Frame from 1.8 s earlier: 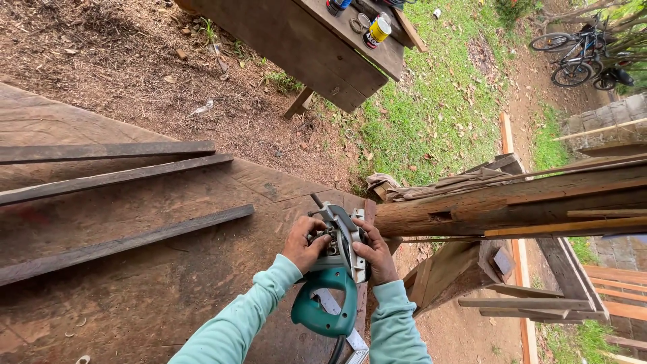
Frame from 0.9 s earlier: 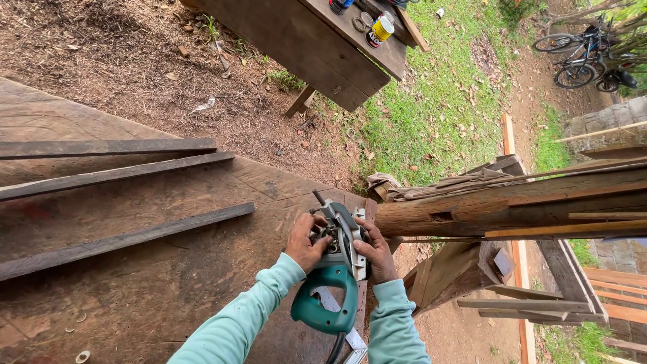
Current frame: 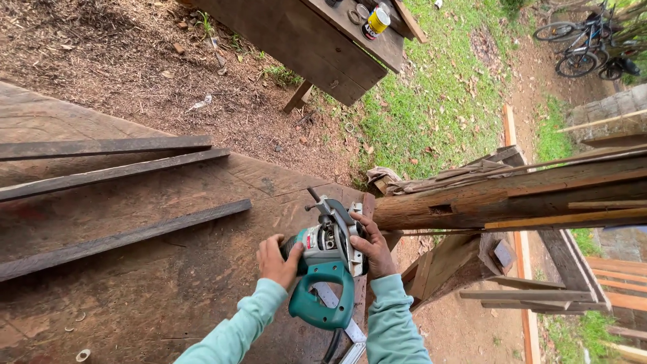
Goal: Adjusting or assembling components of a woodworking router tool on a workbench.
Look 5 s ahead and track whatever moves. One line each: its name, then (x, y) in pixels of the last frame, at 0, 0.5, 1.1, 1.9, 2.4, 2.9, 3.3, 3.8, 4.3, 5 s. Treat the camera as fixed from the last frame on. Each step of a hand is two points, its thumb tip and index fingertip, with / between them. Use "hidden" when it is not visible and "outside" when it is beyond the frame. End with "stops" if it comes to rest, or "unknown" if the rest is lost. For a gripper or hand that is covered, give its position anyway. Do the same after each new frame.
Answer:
teal and silver wood router: (321, 257) (321, 258) (301, 272) (277, 267) (274, 261) (270, 260) (264, 257) (270, 259) (278, 257) (298, 255)
left hand: (300, 245)/(282, 235) (296, 265)/(311, 281) (290, 304)/(283, 304) (267, 308)/(242, 298) (273, 303)/(251, 293) (267, 299)/(247, 288) (266, 296)/(246, 287) (264, 297)/(244, 292) (270, 301)/(247, 286) (300, 307)/(305, 294)
right hand: (353, 238)/(352, 214) (352, 244)/(353, 218) (352, 269)/(344, 237) (312, 293)/(313, 271) (289, 289)/(284, 278) (282, 285)/(283, 274) (278, 284)/(280, 275) (289, 283)/(289, 278) (316, 302)/(334, 287) (317, 292)/(337, 261)

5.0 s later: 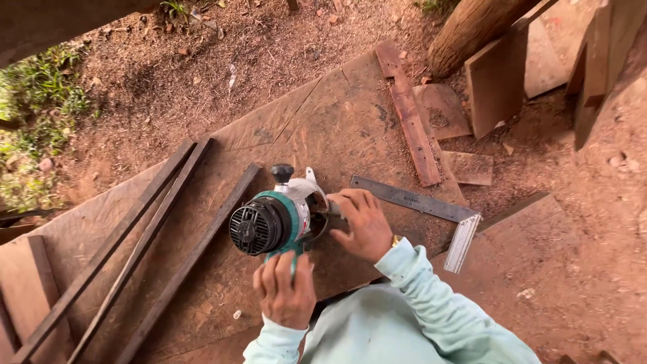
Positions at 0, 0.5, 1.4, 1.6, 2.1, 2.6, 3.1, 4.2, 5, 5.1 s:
teal and silver wood router: (279, 219) (288, 207) (287, 208) (285, 208) stops
left hand: (307, 263)/(301, 253) (326, 212)/(322, 198) (325, 210)/(321, 194) (326, 212)/(321, 199) (329, 213)/(320, 196) (325, 213)/(320, 201) (329, 211)/(320, 196) (324, 211)/(321, 192) (338, 262)/(335, 251) (338, 261)/(336, 250)
right hand: (335, 232)/(331, 195) (368, 227)/(371, 195) (371, 225)/(373, 195) (372, 225)/(374, 195) (373, 224)/(374, 195) (373, 224)/(373, 195) (373, 223)/(374, 195) (373, 223)/(372, 196) (368, 225)/(366, 200) (368, 224)/(366, 200)

